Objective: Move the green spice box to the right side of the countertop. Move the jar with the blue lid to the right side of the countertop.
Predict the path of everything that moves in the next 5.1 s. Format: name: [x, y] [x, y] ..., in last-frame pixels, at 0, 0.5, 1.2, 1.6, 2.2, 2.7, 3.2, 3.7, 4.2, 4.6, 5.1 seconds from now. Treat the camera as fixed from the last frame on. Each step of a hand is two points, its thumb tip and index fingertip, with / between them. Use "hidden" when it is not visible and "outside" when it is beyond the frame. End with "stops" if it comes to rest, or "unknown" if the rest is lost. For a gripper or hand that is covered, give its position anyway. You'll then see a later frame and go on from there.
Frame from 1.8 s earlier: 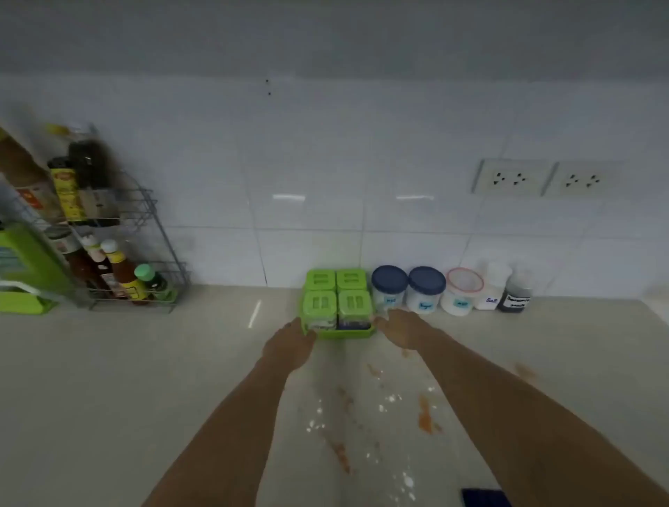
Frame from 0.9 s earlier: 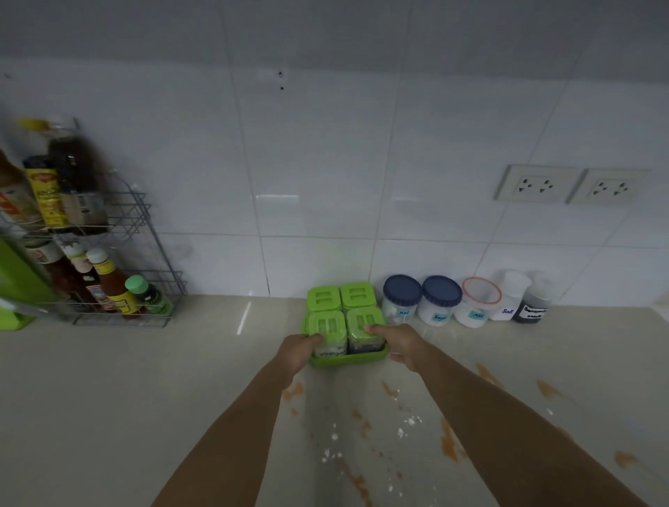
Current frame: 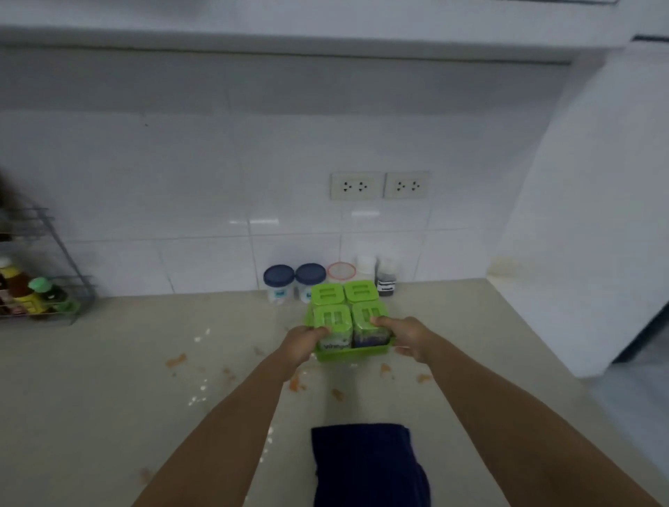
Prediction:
green spice box: [348, 319] [470, 342] [497, 350] [494, 346] [494, 334] stops
jar with blue lid: [279, 283] [279, 283] [279, 283] [279, 283] [279, 283] [279, 283] [279, 283] [281, 281] [274, 287] [326, 295] [440, 353]
jar with blue lid: [310, 280] [310, 280] [310, 280] [310, 280] [310, 280] [310, 280] [310, 280] [306, 281] [309, 287] [364, 302] [483, 368]
left hand: [329, 328]/[324, 336] [459, 352]/[453, 357] [493, 363]/[485, 363] [494, 357]/[482, 358] [430, 344]/[416, 338] [316, 307]/[304, 300] [287, 285]/[269, 273] [289, 285]/[270, 268] [285, 282]/[264, 277] [340, 296]/[316, 281] [459, 360]/[431, 327]
right hand: [370, 319]/[382, 326] [501, 348]/[511, 356] [529, 357]/[532, 363] [526, 352]/[531, 355] [519, 339]/[530, 326] [375, 314]/[384, 291] [310, 297]/[320, 269] [299, 283]/[316, 267] [303, 294]/[315, 271] [356, 310]/[371, 281] [480, 381]/[486, 353]

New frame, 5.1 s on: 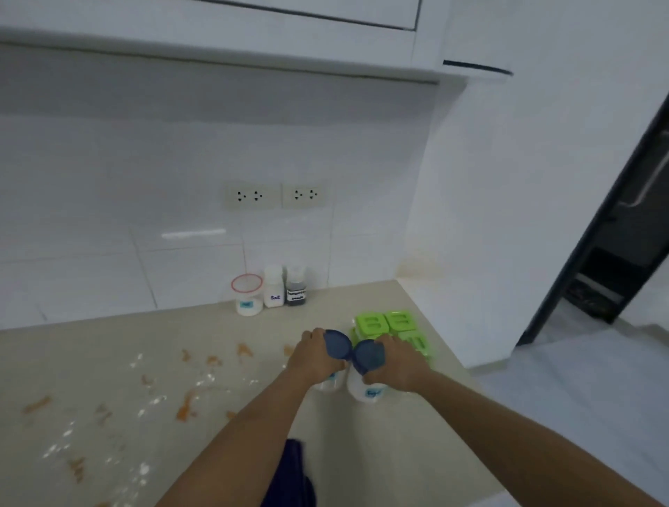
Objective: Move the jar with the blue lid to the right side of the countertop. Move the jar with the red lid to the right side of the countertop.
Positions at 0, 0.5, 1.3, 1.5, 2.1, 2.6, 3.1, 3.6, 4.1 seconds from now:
jar with blue lid: [333, 359] [379, 394] [389, 393] [381, 400] stops
jar with blue lid: [368, 370] [432, 399] [442, 404] [443, 398] stops
jar with red lid: [248, 294] [248, 294] [248, 294] [248, 294] [248, 294] [244, 293] [245, 295] [245, 302] [268, 327]
left hand: [346, 364]/[324, 334] [399, 400]/[366, 365] [404, 399]/[375, 370] [344, 383]/[322, 363] [232, 358]/[214, 346] [229, 327]/[219, 313] [232, 325]/[221, 314] [229, 329]/[220, 317] [256, 381]/[240, 365]
right hand: [361, 383]/[373, 354] [426, 410]/[429, 366] [431, 395]/[432, 365] [412, 371]/[412, 347] [268, 336]/[277, 312] [234, 298]/[248, 276] [232, 295]/[250, 274] [233, 308]/[248, 277] [253, 338]/[269, 298]

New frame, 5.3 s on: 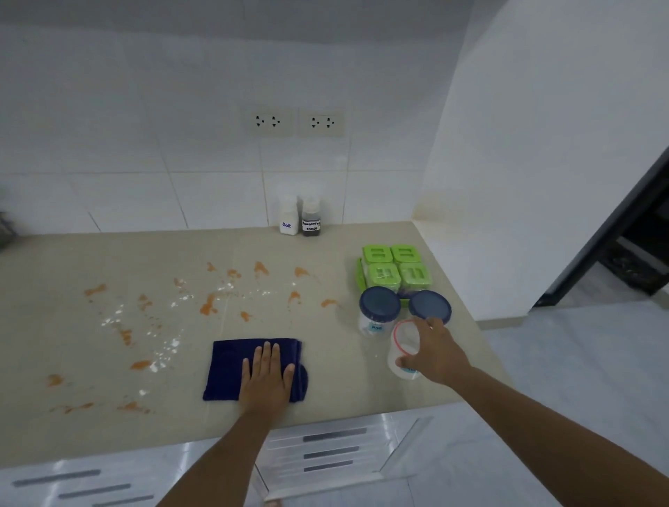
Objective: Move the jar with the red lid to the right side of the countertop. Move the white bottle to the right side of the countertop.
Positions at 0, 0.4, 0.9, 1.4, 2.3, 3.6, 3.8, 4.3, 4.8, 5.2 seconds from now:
jar with red lid: [407, 348] [403, 348] [418, 357] stops
white salt bottle: [289, 216] [289, 216] [289, 216] [289, 216] [290, 219] [350, 336] [353, 335] [355, 333] [362, 334] [362, 334]
clear bottle of dark spice: [310, 216] [310, 216] [310, 216] [310, 216] [308, 226] [382, 350] [387, 347] [386, 346] [395, 347] [395, 347]
right hand: [394, 363]/[412, 322] [378, 341]/[401, 306] [328, 281]/[343, 255] [301, 221]/[317, 201] [306, 221]/[313, 212] [376, 346]/[387, 326] [385, 342]/[394, 324] [379, 346]/[384, 309] [302, 364]/[304, 326] [223, 378]/[239, 338]

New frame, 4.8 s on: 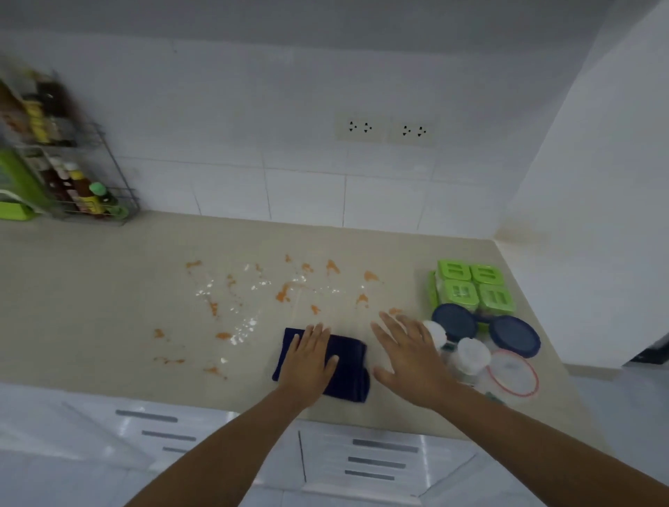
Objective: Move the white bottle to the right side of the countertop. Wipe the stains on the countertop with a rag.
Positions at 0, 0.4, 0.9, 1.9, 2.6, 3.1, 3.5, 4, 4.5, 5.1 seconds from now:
dark blue rag: [324, 364] [319, 360] [228, 380] [176, 372] [199, 359] [206, 305] [236, 344] [203, 308] [170, 300] [213, 290]
left hand: [337, 349]/[326, 322] [199, 351]/[187, 346] [121, 348]/[98, 340] [116, 345]/[95, 334] [113, 343]/[93, 333] [113, 343]/[93, 333] [113, 344]/[92, 334] [121, 330]/[97, 322] stops
right hand: [372, 367]/[375, 330] [292, 364]/[309, 329] [186, 374]/[206, 363] [151, 388]/[166, 364] [176, 370]/[197, 353] [189, 308]/[204, 289] [216, 357]/[229, 337] [189, 310]/[198, 290] [155, 307]/[165, 290] [199, 297]/[210, 281]

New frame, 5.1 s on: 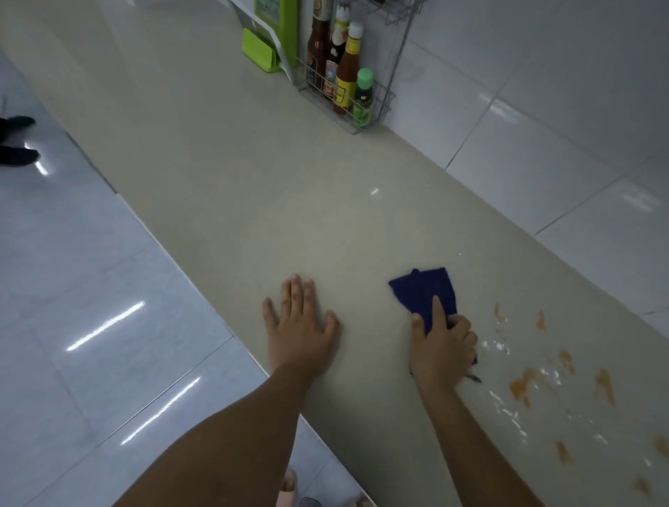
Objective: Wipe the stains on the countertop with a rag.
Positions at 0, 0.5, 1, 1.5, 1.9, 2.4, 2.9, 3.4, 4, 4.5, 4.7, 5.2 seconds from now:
dark blue rag: [431, 308] [430, 291] [396, 352] [460, 371] [372, 379] [451, 401] outside [556, 486] outside outside outside outside
left hand: [327, 309]/[303, 276] [328, 311]/[304, 277] [327, 311]/[304, 278] [327, 313]/[304, 280] [326, 313]/[304, 280] [327, 314]/[305, 282] [364, 343]/[352, 308] [475, 387]/[463, 347] [475, 391]/[458, 348] [471, 389]/[459, 349] [476, 392]/[457, 348] [478, 392]/[459, 348]
right hand: [418, 318]/[439, 301] [421, 292]/[442, 277] [381, 376]/[402, 351] [446, 388]/[467, 369] [355, 402]/[371, 374] [434, 419]/[455, 400] outside [542, 503]/[561, 482] outside outside outside outside

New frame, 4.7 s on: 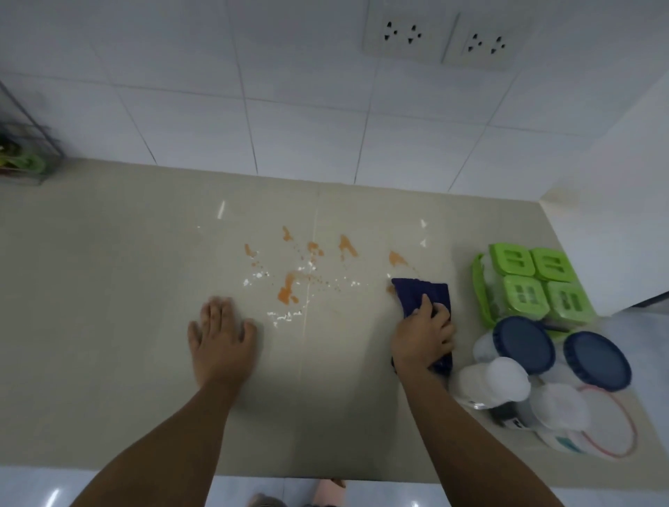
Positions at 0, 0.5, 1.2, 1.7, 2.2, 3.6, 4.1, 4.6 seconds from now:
dark blue rag: [423, 317] [417, 314] [418, 269] [354, 294] [391, 315] [347, 300] [371, 322] [367, 243]
right hand: [417, 313]/[425, 298] [402, 317]/[417, 298] [406, 263]/[425, 252] [346, 307]/[349, 288] [384, 328]/[388, 304] [338, 311]/[339, 284] [371, 344]/[363, 316] [360, 249]/[364, 225]

